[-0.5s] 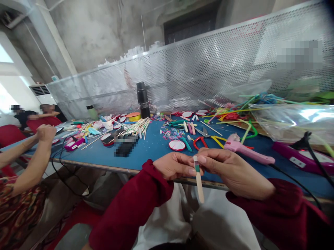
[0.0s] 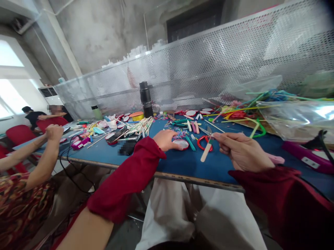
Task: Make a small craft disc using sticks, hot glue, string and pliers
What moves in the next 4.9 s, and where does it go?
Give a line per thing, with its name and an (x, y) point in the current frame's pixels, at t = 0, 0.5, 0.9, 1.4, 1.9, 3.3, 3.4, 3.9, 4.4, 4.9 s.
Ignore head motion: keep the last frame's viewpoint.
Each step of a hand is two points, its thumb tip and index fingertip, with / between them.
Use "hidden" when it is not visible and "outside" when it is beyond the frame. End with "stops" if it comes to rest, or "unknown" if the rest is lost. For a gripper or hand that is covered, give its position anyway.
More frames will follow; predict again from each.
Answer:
flat wooden craft stick: (207, 149) (203, 142) (203, 134) (204, 132) (198, 129) hidden hidden hidden hidden hidden
white disc with red rim: (181, 144) (183, 142) (185, 143) (182, 136) (184, 139) (189, 141) stops
left hand: (183, 149)/(179, 138) (185, 151)/(180, 141) (181, 135)/(180, 137) (178, 132)/(180, 134) (187, 136)/(177, 135) (192, 141)/(180, 138) (192, 140)/(180, 138) (188, 140)/(181, 137) (187, 140)/(186, 140) (186, 140)/(187, 140)
right hand: (211, 132)/(218, 143) (207, 126)/(211, 132) (209, 120)/(211, 126) (207, 117)/(211, 124) (202, 115)/(202, 121) (190, 122)/(193, 129) stops

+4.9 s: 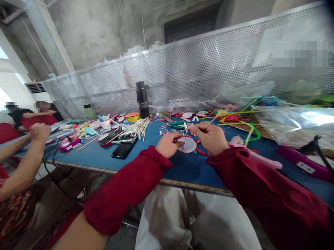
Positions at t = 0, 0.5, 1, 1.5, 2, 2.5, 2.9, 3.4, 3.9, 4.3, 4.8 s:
white disc with red rim: (187, 144) (187, 145) (187, 144) (187, 144) (182, 136) stops
left hand: (184, 143)/(185, 143) (185, 144)/(187, 144) (186, 144)/(187, 143) (185, 142)/(186, 141) (180, 135)/(181, 133) (182, 137)/(182, 135) (182, 137)/(180, 138) (183, 136)/(181, 133) stops
right hand: (188, 126)/(189, 131) (188, 126)/(190, 132) (188, 126)/(191, 133) (188, 125)/(189, 132) (180, 139)/(182, 139) (181, 138)/(181, 138) (182, 138)/(182, 140) stops

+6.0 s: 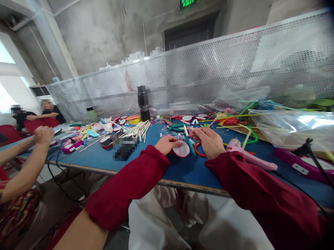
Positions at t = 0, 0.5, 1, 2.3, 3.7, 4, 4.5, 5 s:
left hand: (188, 143)/(181, 145) (179, 141)/(172, 149) (167, 134)/(167, 137) (163, 129)/(167, 129) (175, 131)/(176, 129) (179, 131)/(173, 132) (177, 127)/(172, 129) (177, 127)/(174, 131)
right hand: (192, 127)/(192, 133) (196, 126)/(196, 131) (197, 126)/(196, 131) (189, 141)/(189, 146) (192, 143)/(192, 147) (199, 140)/(199, 143) (222, 138)/(223, 138) unknown

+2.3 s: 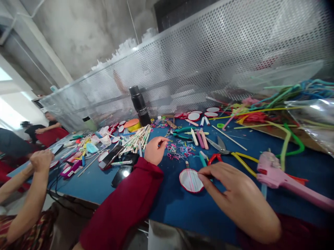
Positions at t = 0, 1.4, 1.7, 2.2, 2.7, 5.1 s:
green-handled pliers: (181, 133) (181, 133) (181, 133) (181, 133) (181, 133) (178, 119)
left hand: (165, 141)/(169, 141) (179, 142)/(181, 141) (184, 149)/(176, 148) (181, 145)/(175, 147) (181, 144)/(177, 147) (166, 132)/(164, 138)
right hand: (200, 172)/(200, 178) (205, 177)/(206, 183) (215, 172)/(214, 175) (253, 169)/(253, 167) unknown

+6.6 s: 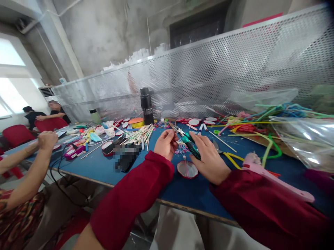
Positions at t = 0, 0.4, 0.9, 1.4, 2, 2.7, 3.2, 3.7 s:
green-handled pliers: (187, 141) (186, 142) (188, 144) (187, 145) (201, 138) (206, 135) stops
left hand: (177, 125)/(172, 133) (178, 126)/(172, 134) (179, 127)/(173, 135) (179, 127)/(173, 136) (182, 130)/(177, 134) (185, 135)/(183, 135) (178, 133)/(176, 135) (179, 131)/(176, 133)
right hand: (191, 153)/(189, 132) (191, 152)/(188, 133) (189, 154)/(188, 139) (191, 157)/(188, 144) (194, 147)/(196, 137) (195, 145)/(200, 139) (195, 144)/(200, 139) (194, 145)/(197, 140)

